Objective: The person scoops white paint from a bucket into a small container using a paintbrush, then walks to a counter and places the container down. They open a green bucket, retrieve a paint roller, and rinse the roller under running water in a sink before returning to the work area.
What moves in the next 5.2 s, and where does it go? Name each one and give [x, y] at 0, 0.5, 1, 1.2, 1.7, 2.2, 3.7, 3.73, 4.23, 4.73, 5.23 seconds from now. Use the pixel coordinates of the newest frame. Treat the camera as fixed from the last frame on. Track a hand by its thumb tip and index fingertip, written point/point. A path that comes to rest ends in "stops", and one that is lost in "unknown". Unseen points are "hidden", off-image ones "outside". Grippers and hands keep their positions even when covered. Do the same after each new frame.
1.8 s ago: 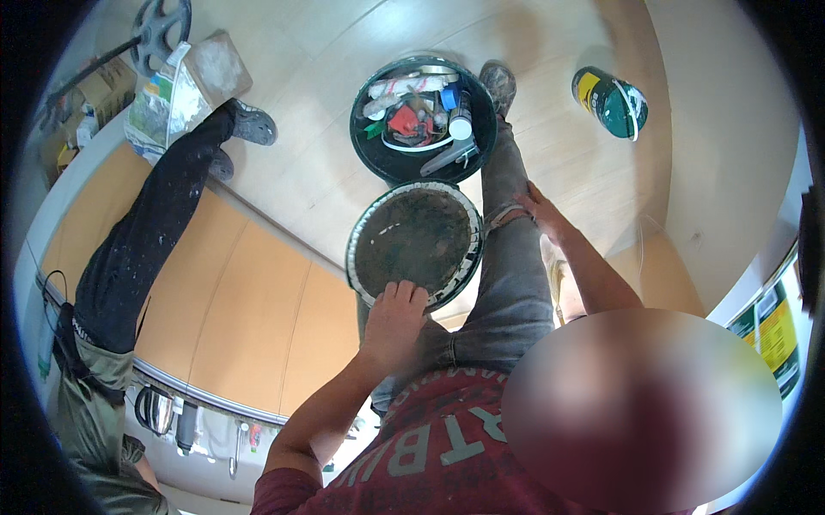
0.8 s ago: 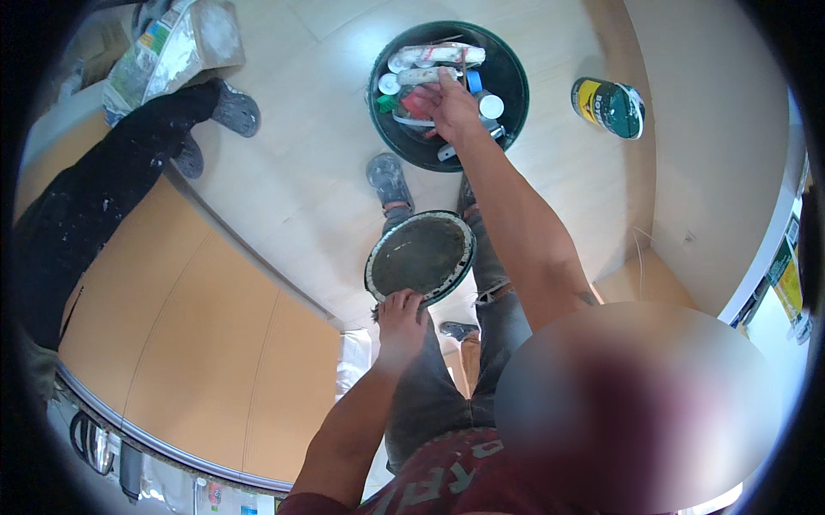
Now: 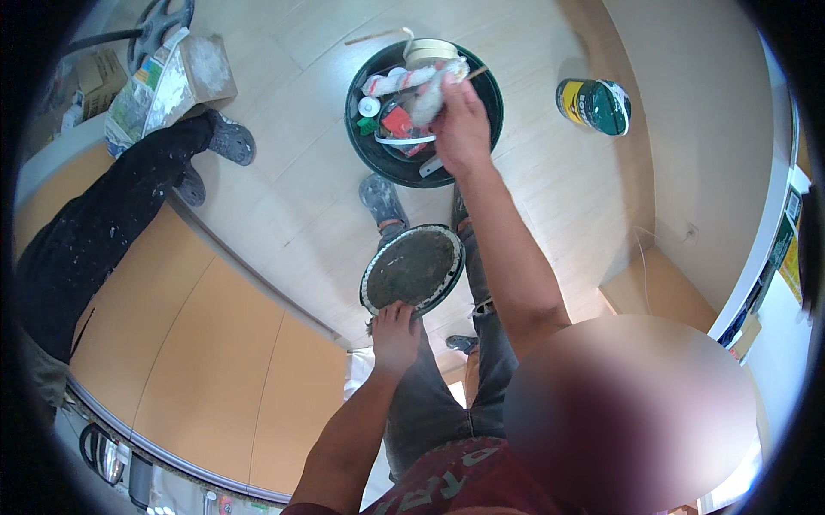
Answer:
small paint roller with red and yellow handle: [432, 99] [465, 104] [544, 205] [514, 166] [365, 126] [370, 111] [401, 134] [405, 130] [421, 109] [423, 137] [402, 103]
white paint roller with red stripes: [397, 80] [397, 80] [397, 80] [397, 80] [397, 80] [397, 80] [417, 90] [419, 90] [408, 121] [425, 94] [423, 94]
thin wooden stick: [472, 75] [494, 89] [488, 97] [488, 97] [488, 97] [488, 97] [488, 97] [488, 97] [488, 97] hidden hidden
left hand: [416, 323]/[411, 308] [414, 322]/[409, 308] [417, 323]/[411, 308] [416, 322]/[411, 308] [419, 323]/[414, 309] [419, 319]/[413, 306] [393, 72]/[388, 46] [394, 71]/[392, 45] [404, 116]/[407, 110] [417, 110]/[412, 94] [409, 107]/[413, 98]
right hand: [450, 75]/[435, 68] [469, 111]/[472, 91] [575, 211]/[578, 206] [504, 135]/[511, 148] [406, 103]/[382, 119] [433, 101]/[411, 110] [447, 108]/[436, 135] [448, 105]/[438, 133] [463, 88]/[452, 113] [453, 103]/[455, 131] [443, 100]/[418, 122]

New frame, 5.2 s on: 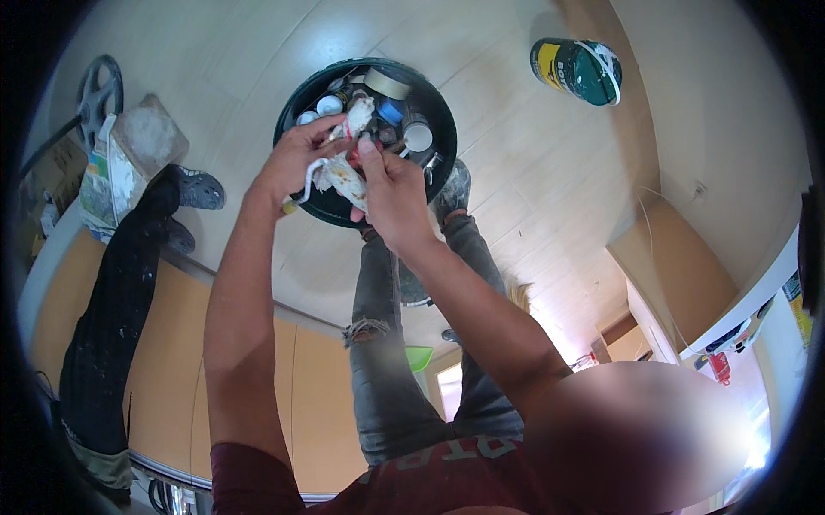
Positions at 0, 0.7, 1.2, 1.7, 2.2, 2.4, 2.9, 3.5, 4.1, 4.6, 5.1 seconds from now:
round green paint-spattered bucket lid: [412, 281] [412, 281] [412, 281] [412, 281] [412, 281] [412, 281] [412, 281] [412, 281] [412, 281] [412, 281] [397, 272]
small paint roller with red and yellow handle: [316, 171] [411, 207] [403, 222] [485, 219] [449, 210] [458, 208] [420, 174] [435, 177] [436, 182] [441, 184] [477, 220]
white paint roller with red stripes: [353, 124] [353, 123] [359, 150] [365, 154] [365, 154] [337, 109] [343, 121] [339, 87] [320, 108] stops
roll of beige masking tape: [387, 84] [387, 84] [387, 84] [387, 84] [387, 84] [387, 84] [382, 79] [416, 97] [412, 101] [391, 89] [391, 89]
thin wooden stick: hidden [430, 159] [335, 138] [307, 171] [307, 171] [308, 122] [305, 162] [293, 83] hidden hidden hidden
left hand: [344, 140]/[350, 123] [338, 130]/[340, 112] [348, 143]/[345, 118] [360, 175]/[336, 143] [394, 164]/[389, 170] [322, 126]/[328, 145] [322, 156]/[333, 162] [313, 81]/[333, 109] [383, 124]/[373, 127] [310, 164]/[290, 149] [364, 279]/[368, 282]
right hand: [367, 143]/[348, 171] [417, 179]/[434, 181] [430, 204]/[406, 209] [484, 238]/[479, 246] [467, 217]/[470, 215] [462, 199]/[479, 201] [392, 116]/[391, 101] [423, 119]/[447, 121] [417, 122]/[441, 119] [425, 123]/[445, 117] [476, 218]/[470, 233]

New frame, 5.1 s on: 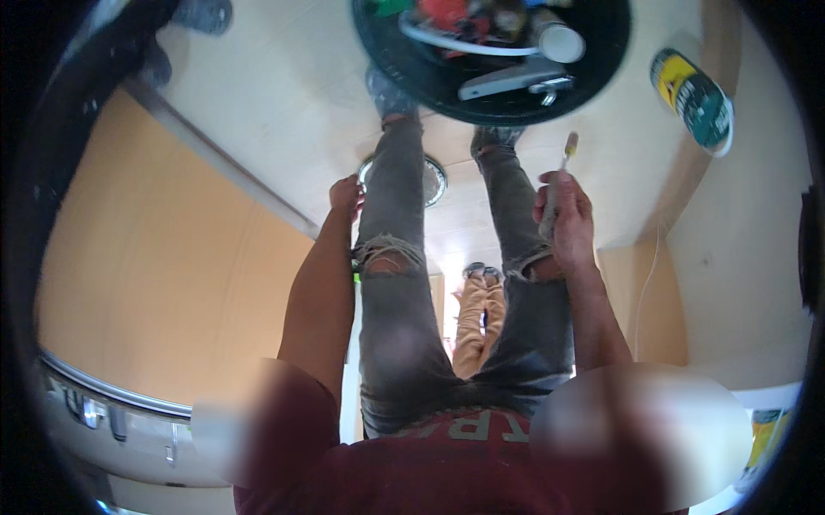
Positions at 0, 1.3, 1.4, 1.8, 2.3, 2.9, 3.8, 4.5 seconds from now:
round green paint-spattered bucket lid: [402, 180] [275, 137] [366, 49] [516, 6] [509, 27] [509, 27] hidden hidden
small paint roller with red and yellow handle: [561, 174] [589, 169] [598, 176] [579, 185] [511, 254] [218, 486] [195, 341] hidden
chrome faucet lever: hidden hidden hidden hidden hidden [209, 491] [176, 407] [176, 407]
left hand: [358, 174]/[360, 178] [261, 234]/[250, 210] [285, 133]/[278, 120] [395, 44]/[385, 53] [416, 230]/[408, 195] [233, 472]/[226, 465] [183, 356]/[181, 345] [157, 305]/[154, 298]
right hand: [564, 172]/[541, 182] [609, 178]/[597, 184] [611, 177]/[600, 186] [592, 187]/[579, 196] [472, 334]/[494, 308] [221, 499]/[212, 490] [177, 400]/[177, 394] [189, 379]/[183, 373]

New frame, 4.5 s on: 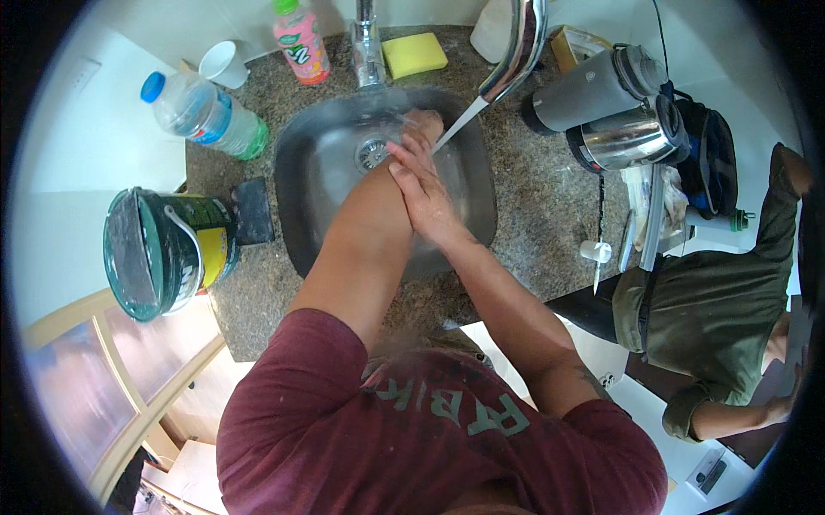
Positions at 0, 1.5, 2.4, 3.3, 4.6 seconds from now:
small paint roller with red and yellow handle: hidden [400, 181] [407, 196] [443, 180] [460, 192]
left hand: [427, 113]/[433, 115] [497, 160]/[510, 157] [410, 145]/[402, 132] [440, 123]/[449, 101] [451, 156]/[452, 155]
right hand: [388, 177]/[389, 152] [432, 132]/[437, 131] [430, 154]/[430, 154] [421, 162]/[420, 161] [469, 204]/[459, 190]

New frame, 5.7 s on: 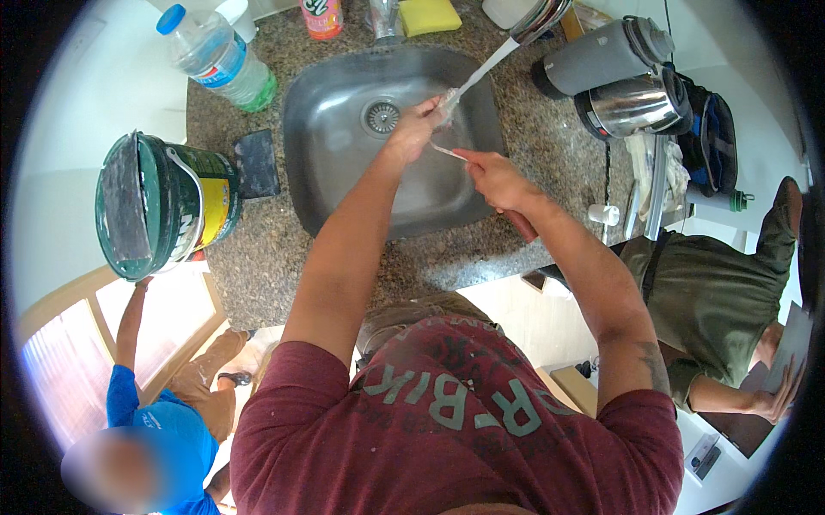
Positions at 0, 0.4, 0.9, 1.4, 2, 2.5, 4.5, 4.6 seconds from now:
left hand: [444, 101]/[450, 97] [464, 105]/[455, 98] [453, 114]/[452, 99] [464, 101]/[458, 102] [455, 112]/[447, 99] [462, 109]/[453, 98] [415, 111]/[416, 113] [416, 110]/[417, 111]
right hand: [470, 168]/[457, 157] [476, 172]/[459, 157] [462, 172]/[448, 159] [467, 171]/[451, 158] [458, 168]/[442, 154] [462, 171]/[451, 157] [491, 179]/[480, 161] [490, 179]/[481, 160]

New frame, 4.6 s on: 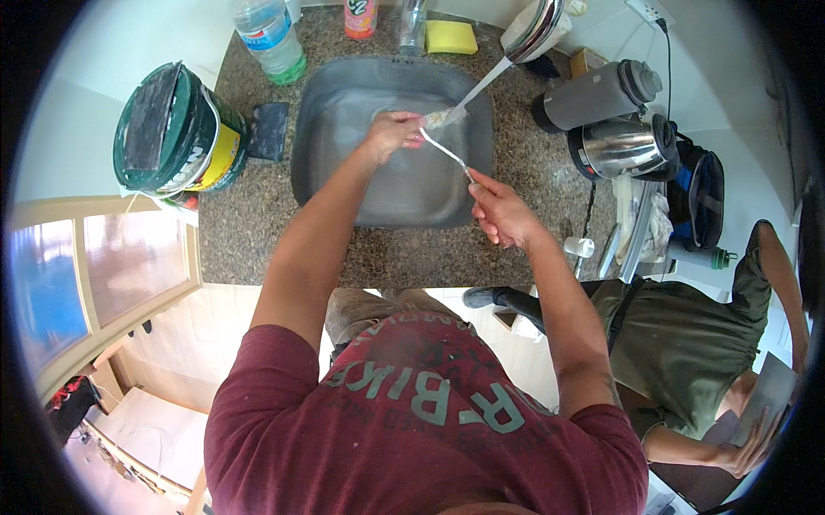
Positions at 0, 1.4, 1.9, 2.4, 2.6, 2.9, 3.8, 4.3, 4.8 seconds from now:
small paint roller with red and yellow handle: [445, 151] [389, 173] [393, 170] [391, 181] [407, 167] [407, 165] [400, 166] [342, 184] [364, 177]
left hand: [422, 121]/[422, 123] [328, 109]/[353, 120] [406, 73]/[379, 59] [353, 68]/[365, 82] [345, 84]/[372, 102] [318, 99]/[359, 109] [353, 151]/[342, 137] [364, 216]/[382, 231] [336, 220]/[325, 219]
right hand: [474, 190]/[470, 174] [425, 188]/[415, 177] [430, 184]/[420, 180] [437, 212]/[423, 187] [443, 186]/[435, 175] [437, 184]/[429, 174] [425, 204]/[428, 186] [352, 273]/[376, 249] [363, 376]/[356, 370]

